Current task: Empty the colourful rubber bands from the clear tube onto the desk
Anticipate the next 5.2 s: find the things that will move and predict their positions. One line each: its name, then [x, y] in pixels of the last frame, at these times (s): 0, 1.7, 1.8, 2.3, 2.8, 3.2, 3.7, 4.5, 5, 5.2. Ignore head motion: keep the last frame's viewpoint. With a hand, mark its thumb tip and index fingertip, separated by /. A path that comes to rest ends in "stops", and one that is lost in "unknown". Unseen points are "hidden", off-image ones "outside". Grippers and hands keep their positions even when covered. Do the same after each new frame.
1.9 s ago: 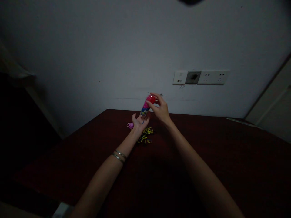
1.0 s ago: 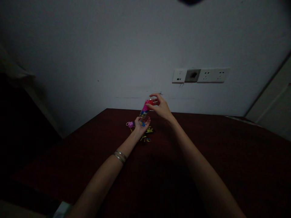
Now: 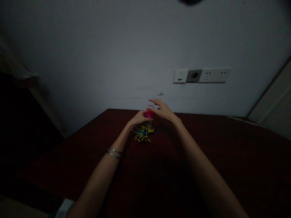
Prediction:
clear plastic tube: [150, 115] [137, 111] [138, 111] [142, 112] [147, 112] stops
colourful rubber bands: [149, 115] [138, 111] [139, 111] [142, 113] [147, 112] stops
left hand: [152, 120]/[152, 116] [136, 106]/[138, 108] [137, 106]/[139, 108] [140, 109]/[144, 111] [145, 110]/[150, 112] [144, 110]/[149, 112] [142, 110]/[145, 112] unknown
right hand: [149, 108]/[148, 99] [150, 127]/[146, 121] [150, 127]/[146, 120] [145, 128]/[143, 116] [148, 127]/[147, 114] [145, 129]/[144, 119] [149, 124]/[147, 118] [145, 131]/[142, 121] [147, 131]/[144, 118] [148, 131]/[146, 117]

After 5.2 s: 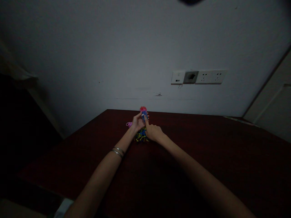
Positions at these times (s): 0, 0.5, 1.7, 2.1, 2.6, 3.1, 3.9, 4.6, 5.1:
colourful rubber bands: [144, 113] [146, 114] [142, 133] stops
left hand: [142, 112]/[148, 113] [144, 113]/[150, 113] [145, 117]/[145, 111] [143, 113]/[141, 109] [140, 110]/[141, 111] [147, 115]/[149, 114] [143, 111]/[142, 108] [147, 115]/[148, 116] [141, 109]/[142, 107]
right hand: [147, 131]/[145, 117] [147, 129]/[146, 117] [145, 129]/[146, 132] [146, 129]/[144, 127] [146, 128]/[145, 118] [146, 129]/[145, 119] [149, 127]/[145, 124] [147, 129]/[144, 118] [150, 128]/[144, 118]

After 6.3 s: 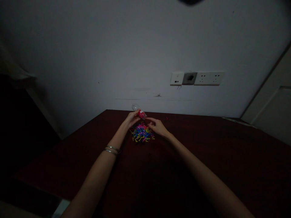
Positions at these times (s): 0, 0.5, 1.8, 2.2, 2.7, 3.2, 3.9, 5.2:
clear plastic tube: [139, 112] [144, 115] [140, 112] [144, 115] [139, 113] [138, 112] [142, 112] [152, 118]
left hand: [140, 110]/[141, 111] [144, 114]/[147, 114] [142, 110]/[142, 112] [144, 114]/[145, 114] [139, 112]/[140, 111] [139, 113]/[140, 110] [144, 115]/[143, 109] [132, 124]/[130, 124]
right hand: [149, 126]/[145, 119] [146, 131]/[144, 117] [147, 125]/[145, 124] [145, 128]/[145, 116] [144, 128]/[141, 118] [146, 126]/[146, 128] [150, 127]/[146, 126] [158, 115]/[158, 116]

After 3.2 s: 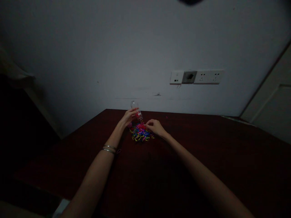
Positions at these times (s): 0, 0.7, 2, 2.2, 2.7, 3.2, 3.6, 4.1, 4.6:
clear plastic tube: [137, 111] [142, 112] [151, 117] [152, 115] [149, 116] [147, 116] [148, 118] [149, 120] [148, 116]
pink tube cap: hidden hidden [130, 124] [132, 116] [138, 115] [138, 117] [138, 117] [139, 115] [140, 112]
left hand: [138, 112]/[139, 109] [144, 114]/[143, 108] [132, 123]/[129, 123] [134, 116]/[131, 119] [138, 111]/[136, 117] [139, 113]/[140, 119] [139, 113]/[139, 118] [139, 121]/[143, 114] [142, 109]/[143, 110]
right hand: [145, 125]/[146, 127] [149, 126]/[146, 126] [158, 114]/[158, 115] [157, 116]/[159, 115] [152, 121]/[156, 114] [155, 122]/[148, 117] [153, 123]/[151, 116] [154, 115]/[153, 119] [153, 115]/[153, 115]

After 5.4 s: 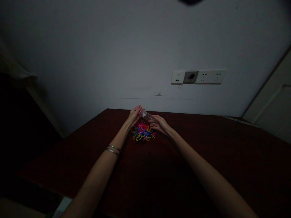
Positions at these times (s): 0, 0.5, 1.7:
clear plastic tube: [148, 117] [149, 116] [144, 124]
left hand: [142, 106]/[142, 106] [142, 109]/[138, 105] [141, 113]/[144, 111]
right hand: [152, 117]/[152, 116] [153, 116]/[153, 116] [146, 129]/[143, 127]

